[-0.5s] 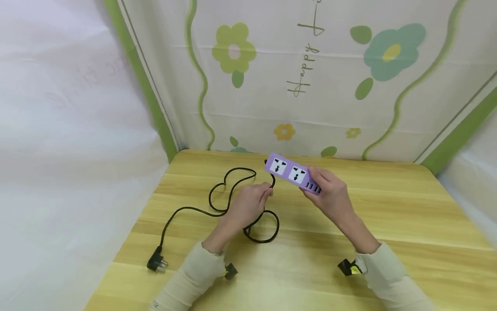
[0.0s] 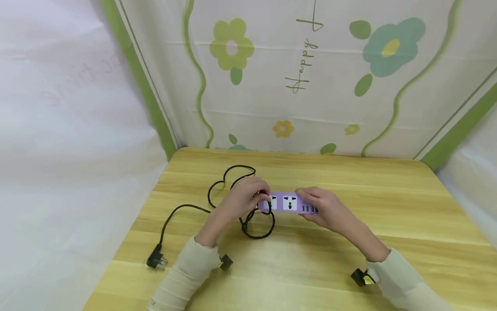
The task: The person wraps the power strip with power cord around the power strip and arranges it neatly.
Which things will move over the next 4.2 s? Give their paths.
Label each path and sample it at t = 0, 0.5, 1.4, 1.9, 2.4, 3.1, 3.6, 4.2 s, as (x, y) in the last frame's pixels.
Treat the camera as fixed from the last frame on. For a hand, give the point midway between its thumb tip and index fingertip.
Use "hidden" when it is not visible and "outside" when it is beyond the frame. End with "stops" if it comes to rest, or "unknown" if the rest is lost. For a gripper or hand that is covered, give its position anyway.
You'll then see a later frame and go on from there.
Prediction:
purple power strip with black cord: (287, 203) (294, 217) (295, 178) (294, 178) (286, 196) (286, 222) (292, 227) (299, 225)
left hand: (270, 199) (272, 202) (272, 194) (268, 196) (264, 200) (266, 204) (267, 208) (274, 213)
right hand: (299, 206) (303, 221) (306, 184) (303, 185) (298, 202) (297, 226) (303, 229) (309, 228)

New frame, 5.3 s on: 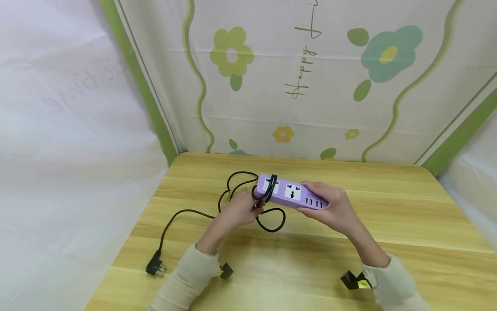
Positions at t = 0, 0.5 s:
purple power strip with black cord: (291, 193) (296, 184)

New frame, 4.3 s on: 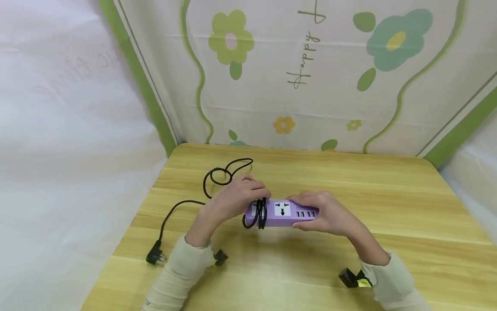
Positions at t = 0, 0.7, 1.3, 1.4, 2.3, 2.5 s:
purple power strip with black cord: (280, 212) (281, 219) (293, 192) (297, 180) (294, 174) (296, 172)
left hand: (263, 202) (266, 210) (271, 202) (273, 198) (270, 195) (268, 198)
right hand: (290, 215) (292, 221) (304, 197) (306, 189) (303, 181) (308, 179)

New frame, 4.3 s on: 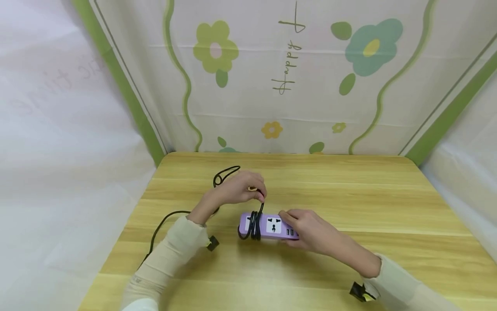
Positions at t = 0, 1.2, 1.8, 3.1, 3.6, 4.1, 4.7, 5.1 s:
purple power strip with black cord: (270, 226) (282, 208) (289, 176) (267, 220) (270, 232) (279, 218) (296, 181) (296, 179)
left hand: (266, 202) (263, 211) (262, 209) (261, 215) (264, 214) (266, 214) (262, 219) (260, 215)
right hand: (281, 231) (291, 213) (296, 183) (279, 225) (280, 237) (286, 224) (303, 189) (304, 185)

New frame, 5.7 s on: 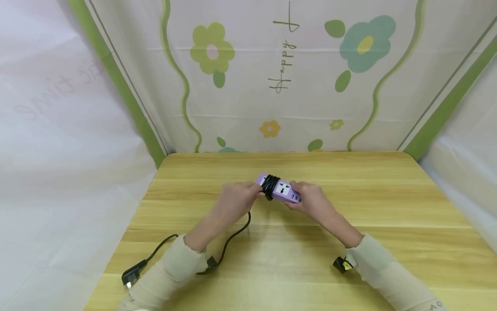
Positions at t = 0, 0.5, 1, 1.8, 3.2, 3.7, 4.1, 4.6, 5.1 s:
purple power strip with black cord: (280, 188) (268, 220) (270, 236) (284, 188) (275, 182) (266, 212) (266, 230) (274, 219) (276, 193)
left hand: (262, 196) (261, 199) (264, 210) (268, 209) (257, 200) (263, 202) (255, 200) (262, 211) (261, 212)
right hand: (289, 196) (279, 225) (279, 238) (292, 194) (284, 189) (275, 214) (274, 230) (281, 222) (283, 199)

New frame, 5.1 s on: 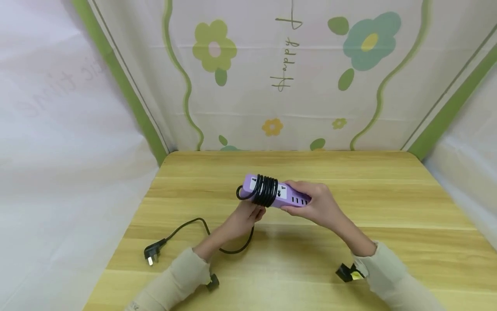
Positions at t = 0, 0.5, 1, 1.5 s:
purple power strip with black cord: (277, 193) (279, 176) (275, 175) hidden
right hand: (284, 198) (286, 180) (284, 181) unknown

